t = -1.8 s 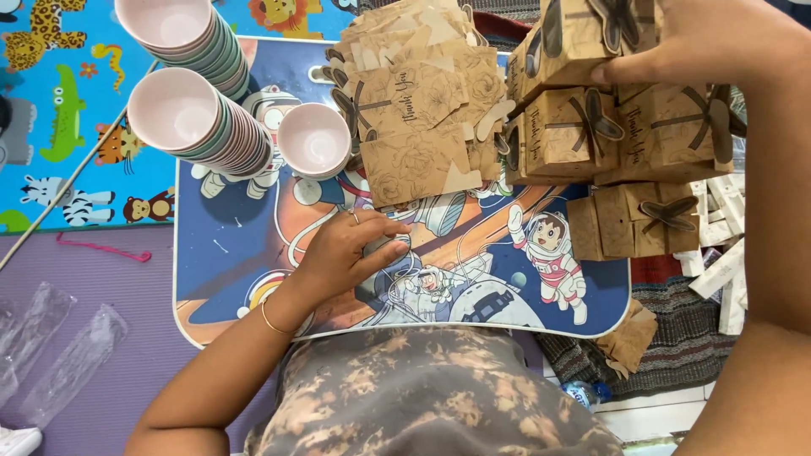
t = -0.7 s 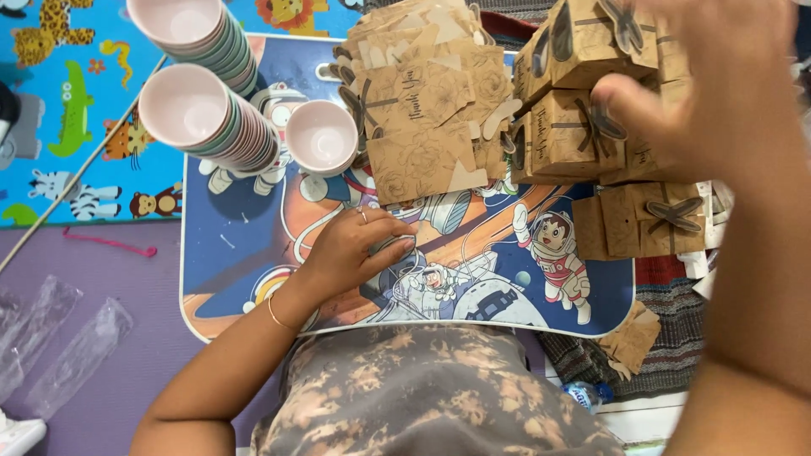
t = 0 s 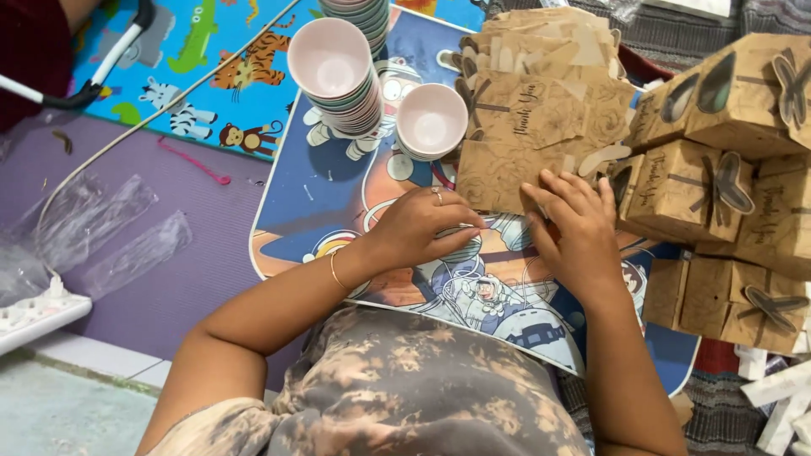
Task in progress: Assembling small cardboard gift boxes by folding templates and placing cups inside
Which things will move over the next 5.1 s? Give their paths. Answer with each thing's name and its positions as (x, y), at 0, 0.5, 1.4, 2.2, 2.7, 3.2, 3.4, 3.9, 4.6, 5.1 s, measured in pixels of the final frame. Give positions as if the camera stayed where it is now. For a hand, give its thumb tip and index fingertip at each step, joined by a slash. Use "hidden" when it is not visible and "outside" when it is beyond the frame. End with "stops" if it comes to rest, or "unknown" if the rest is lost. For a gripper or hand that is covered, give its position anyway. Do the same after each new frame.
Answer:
kraft Thank You box template: (520, 142) (525, 142) (556, 172) (532, 202) (528, 204) (527, 217) (523, 211) (505, 236) (508, 262) (510, 257)
left hand: (477, 232)/(480, 227) (477, 228)/(481, 221) (465, 206)/(458, 208) (453, 192)/(460, 202) (454, 198)/(463, 202) (466, 206)/(478, 200) (469, 209)/(477, 186) (483, 287)/(488, 183) (475, 310)/(510, 212) (476, 294)/(482, 188)
right hand: (531, 220)/(525, 187) (546, 206)/(539, 186) (640, 219)/(667, 196) (598, 202)/(621, 173) (580, 211)/(612, 174) (542, 246)/(585, 192) (529, 249)/(582, 195) (549, 298)/(558, 258) (514, 308)/(503, 290) (580, 338)/(569, 304)

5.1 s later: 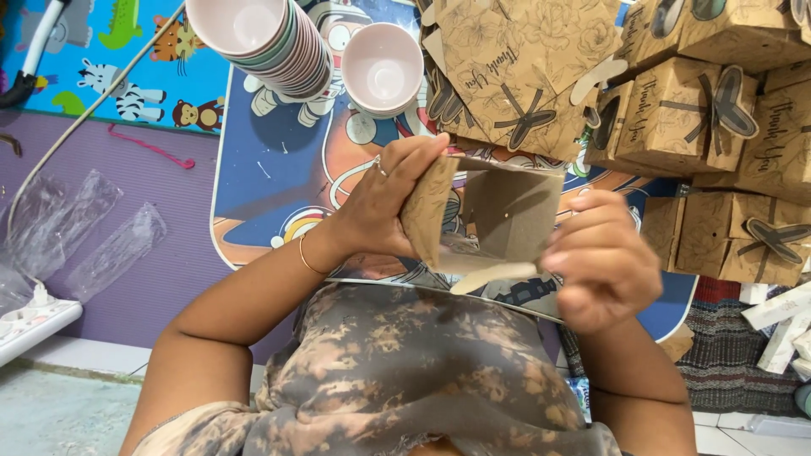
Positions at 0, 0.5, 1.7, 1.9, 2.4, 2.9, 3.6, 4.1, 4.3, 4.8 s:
kraft Thank You box template: (484, 215) (471, 206) (496, 173) (502, 175) (494, 206) (465, 257) (486, 222) (478, 225) (487, 225) (472, 213)
left hand: (453, 259)/(444, 140) (440, 273)/(429, 130) (420, 173)/(452, 156) (421, 175)/(436, 118) (448, 219)/(450, 162) (423, 222)/(437, 205) (418, 215)/(456, 166) (424, 210)/(436, 189) (442, 241)/(460, 229) (435, 218)/(437, 207)
right hand: (561, 299)/(548, 263) (529, 179)/(477, 177) (555, 198)/(566, 131) (564, 174)/(586, 109) (535, 194)/(531, 156) (483, 216)/(448, 195) (517, 183)/(491, 176) (507, 189)/(502, 182) (509, 186)/(501, 181) (510, 220)/(511, 176)

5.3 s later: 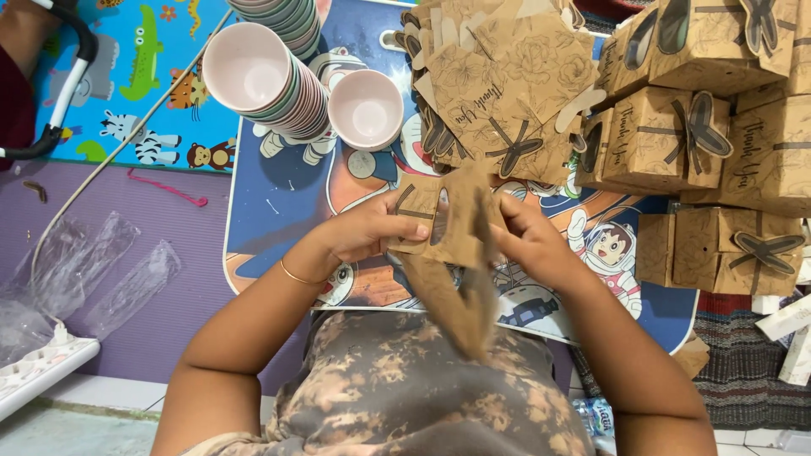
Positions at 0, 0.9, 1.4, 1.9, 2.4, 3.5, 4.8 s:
kraft Thank You box template: (450, 247) (479, 230) (481, 205) (458, 227) (474, 226) (457, 234) (440, 223)
left hand: (430, 233)/(441, 203) (430, 226)/(442, 213) (433, 235)/(443, 190) (405, 238)/(424, 159) (412, 216)/(432, 164) (437, 232)/(452, 187) (421, 202)/(423, 172)
right hand: (477, 226)/(467, 210) (532, 173)/(479, 169) (523, 211)/(500, 190) (499, 234)/(488, 180) (513, 245)/(503, 188) (501, 200)/(502, 184) (472, 235)/(501, 237)

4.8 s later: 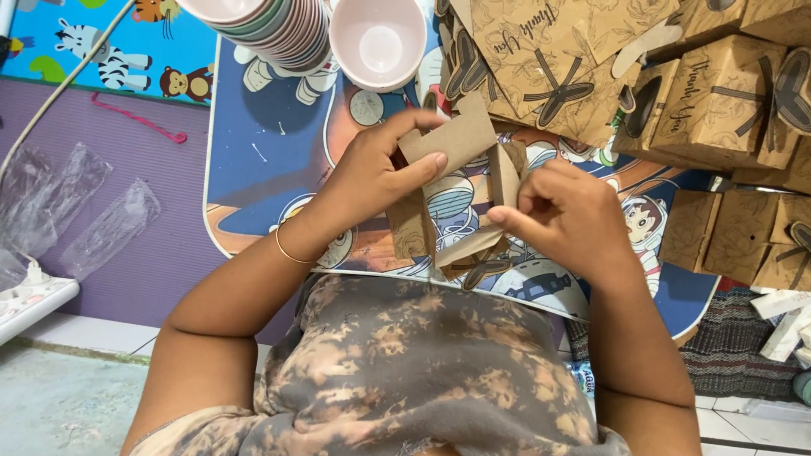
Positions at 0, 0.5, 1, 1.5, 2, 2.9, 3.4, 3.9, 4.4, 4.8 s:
kraft Thank You box template: (459, 190) (470, 198) (464, 202) (449, 210) (468, 198) (481, 198) (476, 206) stops
left hand: (439, 165)/(444, 127) (442, 171)/(458, 150) (459, 192)/(414, 183) (444, 181)/(409, 176) (447, 183)/(459, 109) (459, 191)/(418, 170) (447, 184)/(422, 185) (445, 184)/(409, 187) (446, 170)/(442, 125) (428, 179)/(457, 138)
right hand: (495, 207)/(526, 211) (530, 182)/(539, 188) (492, 249)/(486, 215) (465, 238)/(449, 204) (483, 224)/(488, 213) (537, 189)/(539, 199) (526, 199)/(534, 208) (515, 242)/(507, 198) (514, 252)/(511, 197) (514, 274)/(513, 215)

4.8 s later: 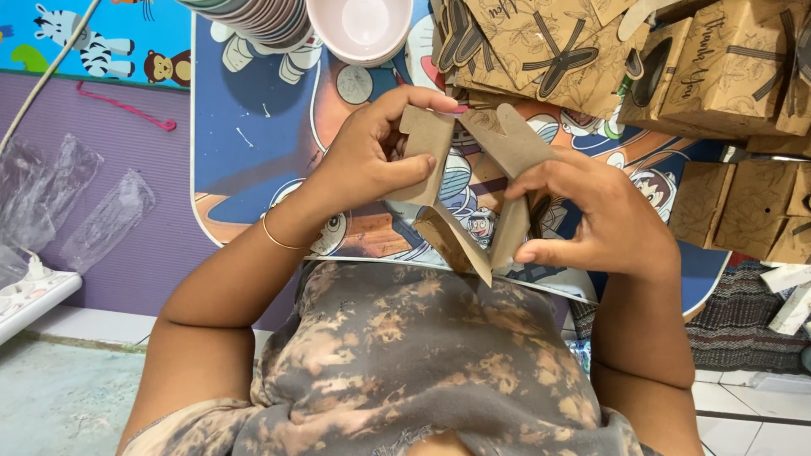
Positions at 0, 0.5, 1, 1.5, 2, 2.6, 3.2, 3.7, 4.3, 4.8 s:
kraft Thank You box template: (471, 187) (471, 187) (472, 185) (465, 181) (465, 181) (475, 175) (478, 167) (482, 167) (477, 172) (479, 176)
left hand: (422, 161)/(452, 115) (413, 173)/(439, 159) (409, 161)/(423, 153) (407, 146)/(416, 138) (408, 148)/(418, 139) (454, 173)/(470, 107) (455, 170)/(467, 110) (453, 179)/(471, 99) (434, 143)/(458, 100) (450, 165)/(461, 90)
right hand: (514, 258)/(513, 196) (530, 210)/(532, 169) (541, 215)/(542, 200) (526, 197)/(489, 197) (468, 260)/(474, 205) (469, 259)/(471, 208) (469, 221)/(490, 212) (471, 222)/(476, 205) (531, 150)/(538, 141) (516, 159)/(520, 147)

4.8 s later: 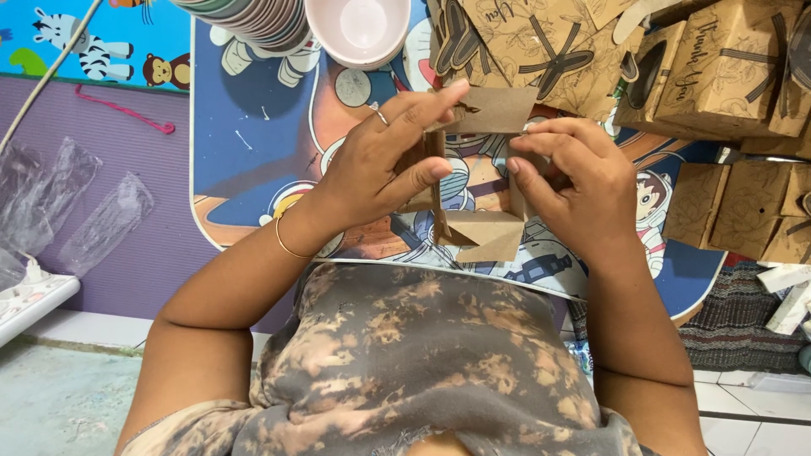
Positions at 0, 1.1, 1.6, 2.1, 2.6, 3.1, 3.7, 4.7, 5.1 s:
left hand: (448, 164)/(457, 89) (468, 190)/(478, 139) (459, 173)/(446, 120) (455, 172)/(455, 139) (456, 174)/(450, 141) (456, 171)/(451, 138) (453, 162)/(448, 134) stops
right hand: (513, 158)/(517, 147) (511, 158)/(513, 145) (509, 159)/(512, 146) (508, 159)/(511, 146) (513, 157)/(513, 144) (506, 189)/(507, 178) (465, 287)/(456, 224) (488, 199)/(487, 178) (490, 193)/(480, 187)

